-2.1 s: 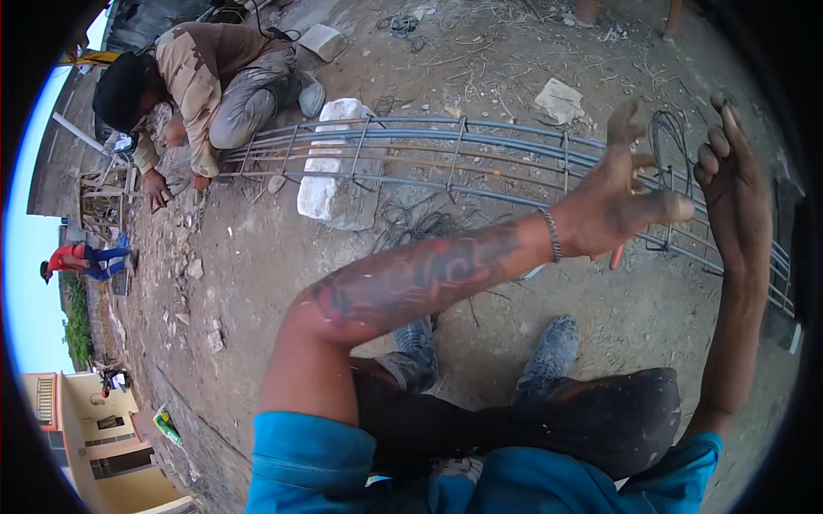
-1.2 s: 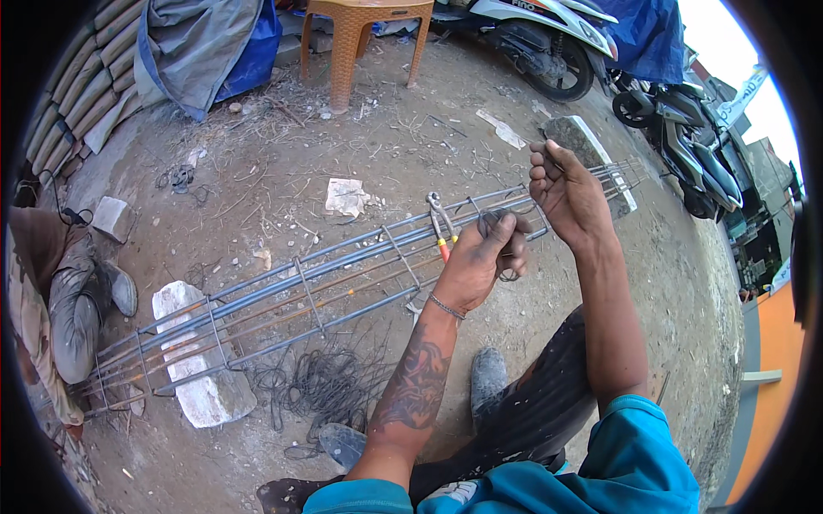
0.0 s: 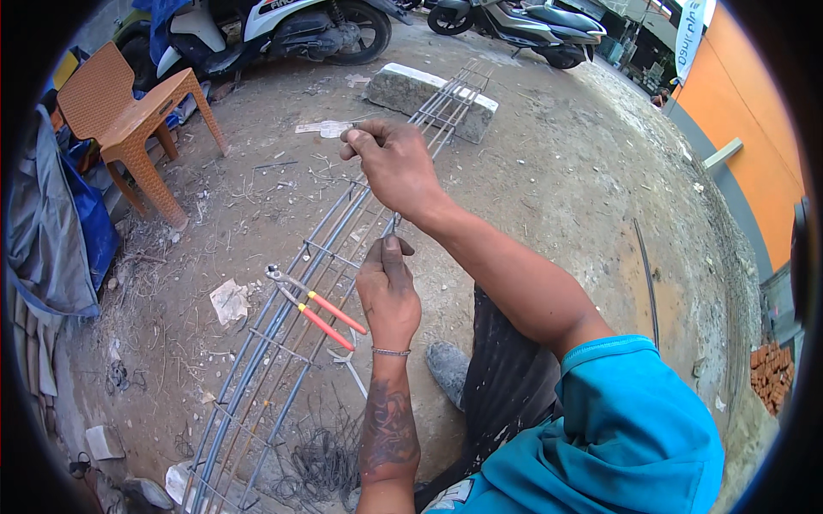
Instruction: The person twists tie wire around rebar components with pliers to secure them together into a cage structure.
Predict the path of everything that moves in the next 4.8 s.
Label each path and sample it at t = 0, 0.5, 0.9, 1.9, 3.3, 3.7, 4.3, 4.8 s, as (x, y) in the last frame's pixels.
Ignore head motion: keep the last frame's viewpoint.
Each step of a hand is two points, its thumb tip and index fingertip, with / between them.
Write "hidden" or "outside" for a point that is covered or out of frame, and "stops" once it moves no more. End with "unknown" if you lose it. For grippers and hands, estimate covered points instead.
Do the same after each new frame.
looped length of tie wire: (391, 227) (392, 223) (284, 192) (336, 387) (273, 393) (334, 367) (264, 414) (264, 399)
left hand: (389, 235)/(410, 256) (380, 229)/(407, 250) (274, 206)/(302, 216) (274, 419)/(281, 415) (251, 410)/(249, 397) (240, 406)/(240, 407) (241, 402)/(230, 396) (239, 393)/(232, 393)
right hand: (353, 136)/(349, 146) (352, 116)/(338, 121) (244, 138)/(238, 140) (278, 392)/(275, 387) (281, 390)/(276, 386) (271, 402)/(272, 400) (262, 408)/(258, 404) (263, 397)/(258, 391)

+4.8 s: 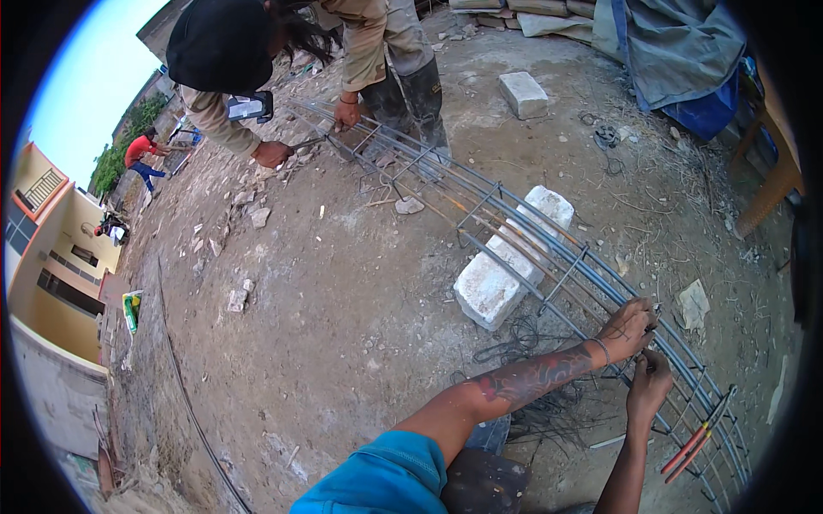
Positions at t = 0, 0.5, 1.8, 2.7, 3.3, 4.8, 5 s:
looped length of tie wire: (639, 359) (641, 355) (637, 355) (649, 431) stops
left hand: (647, 330)/(649, 320) (647, 332)/(649, 325) (647, 331)/(643, 325) (620, 347)/(632, 337) (623, 335)/(625, 329) (635, 342)/(634, 337) (626, 342)/(632, 339)
right hand: (644, 361)/(647, 354) (645, 360)/(647, 355) (636, 367)/(636, 359) (642, 347)/(640, 345) (636, 342)/(641, 344) (639, 355)/(641, 339) (638, 353)/(639, 344)

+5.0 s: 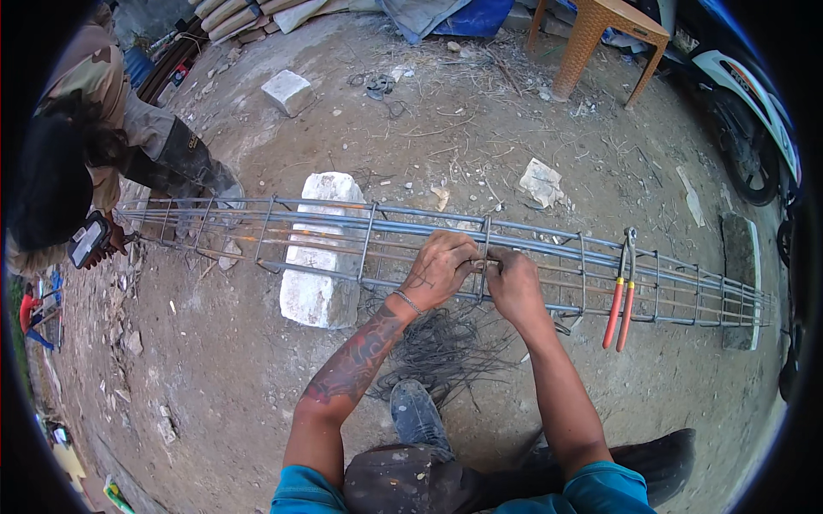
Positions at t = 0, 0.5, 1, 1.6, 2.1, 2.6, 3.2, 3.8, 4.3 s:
looped length of tie wire: (559, 323) (558, 321) (559, 321) (536, 326) (534, 325) (528, 332) (532, 328) (512, 336) (499, 321)
left hand: (473, 264)/(476, 258) (458, 281)/(464, 256) (457, 235)/(466, 241) (422, 236)/(467, 236) (433, 243)/(465, 243) (459, 256)/(454, 253) (470, 248)/(464, 249) (469, 250)/(462, 248) (473, 247)/(470, 245)
right hand: (493, 266)/(491, 256) (480, 256)/(494, 258) (488, 262)/(498, 256) (490, 251)/(493, 248) (484, 259)/(483, 252) (479, 265)/(481, 249) (497, 255)/(501, 238) (493, 281)/(489, 271) (486, 256)/(496, 252)

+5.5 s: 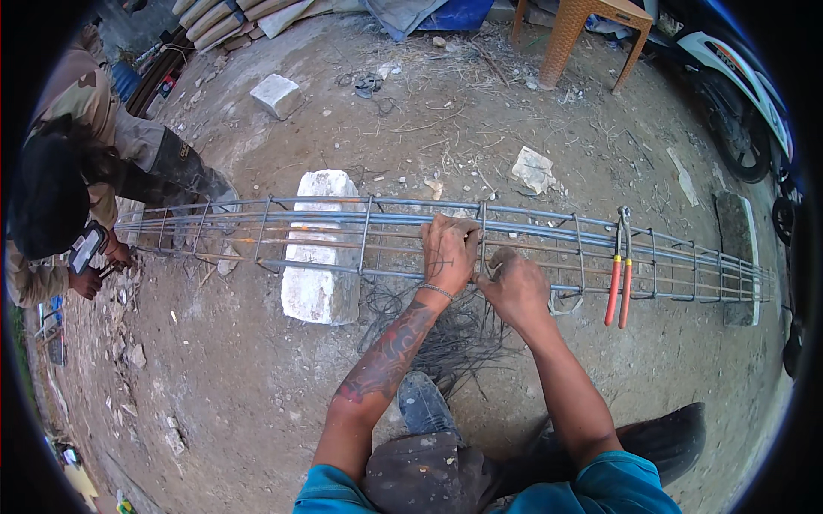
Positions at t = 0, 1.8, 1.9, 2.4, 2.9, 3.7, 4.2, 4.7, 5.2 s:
pliers with red and yellow handles: (622, 260) (622, 260) (622, 260) (622, 260) (622, 260) (622, 260) (622, 260) (620, 261) (628, 241)
looped length of tie wire: (486, 289) (485, 268) (487, 266) (524, 266) (489, 218) (461, 192) (475, 237) (484, 241) (475, 240)
left hand: (477, 234)/(475, 230) (479, 236)/(474, 231) (477, 235)/(474, 232) (480, 238)/(481, 231) (485, 251)/(481, 232) (479, 214)/(473, 226) (483, 231)/(475, 236) (476, 244)/(479, 230) (382, 250)/(389, 237)
right hand: (485, 275)/(499, 261) (486, 267)/(500, 254) (484, 265)/(491, 251) (497, 238)/(498, 250) (477, 192)/(476, 204) (494, 247)/(500, 236) (495, 232)/(501, 234) (613, 247)/(639, 244) (632, 254)/(629, 250)

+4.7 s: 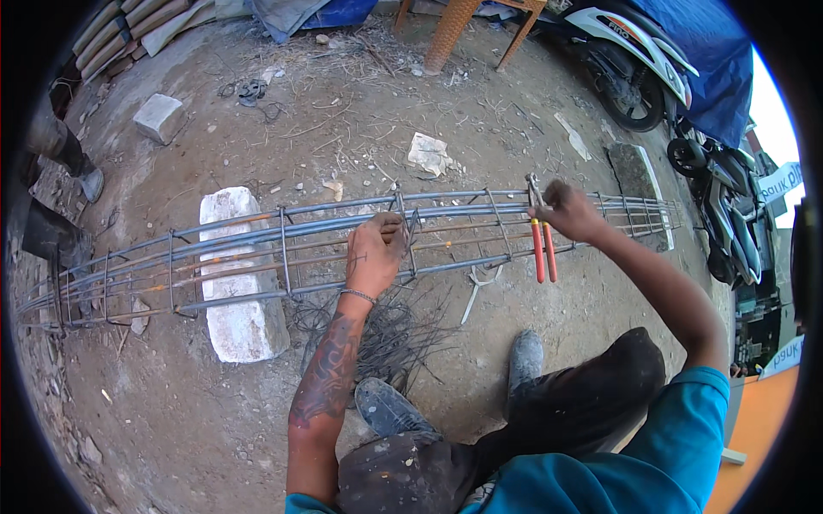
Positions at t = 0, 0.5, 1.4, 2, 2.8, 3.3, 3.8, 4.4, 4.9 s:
pliers with red and yellow handles: (540, 222) (546, 198) (428, 201) (408, 200) (430, 188) (418, 197) (430, 184) (431, 179) (426, 212)
looped length of tie wire: (409, 231) (406, 232) (406, 232) (413, 237) (437, 254) (409, 210) (385, 174) (395, 174) (427, 203)
left hand: (395, 236)/(395, 222) (308, 263)/(311, 248) (444, 180)/(445, 164) (423, 178)/(447, 162) (445, 179)/(463, 176) (430, 176)/(450, 182) (447, 175)/(461, 169) (438, 167)/(453, 165) (423, 182)/(450, 190)
right hand: (531, 211)/(552, 204) (548, 214)/(543, 211) (494, 172)/(464, 168) (495, 168)/(476, 167) (529, 191)/(531, 158) (516, 178)/(528, 148) (504, 141)/(495, 134) (499, 146)/(484, 140) (540, 206)/(554, 188)

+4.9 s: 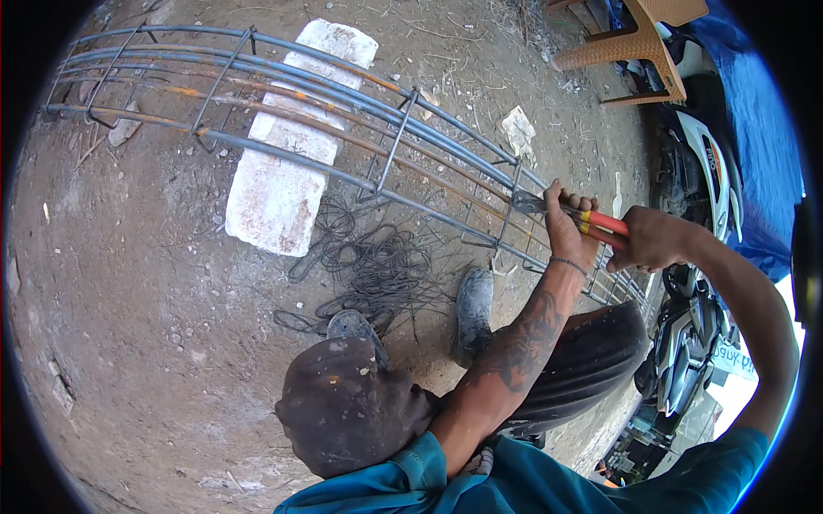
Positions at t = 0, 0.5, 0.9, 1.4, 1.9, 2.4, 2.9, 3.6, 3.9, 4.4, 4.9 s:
pliers with red and yellow handles: (581, 220) (582, 205) (582, 202) (580, 223) (586, 220) (583, 219) (580, 207) (572, 274) (558, 285) (568, 255) (568, 256)
looped length of tie wire: (540, 192) (547, 235) (543, 232) hidden hidden hidden hidden hidden hidden hidden hidden
left hand: (548, 172)/(564, 196) (548, 177)/(569, 185) (549, 174)/(572, 185) (562, 184)/(570, 204) (569, 182)/(581, 196) (559, 189)/(577, 199) (554, 170)/(568, 184) (586, 266)/(574, 251) (562, 240)/(558, 250) (542, 232)/(530, 224) (546, 232)/(534, 228)
right hand: (624, 265)/(636, 258) (607, 216)/(605, 199) (606, 211)/(607, 196) (619, 266)/(629, 256) (622, 260)/(630, 251) (626, 233)/(629, 216) (619, 226)/(627, 207) (569, 300)/(572, 292) (555, 312)/(548, 294) (556, 283)/(573, 268) (551, 282)/(571, 271)

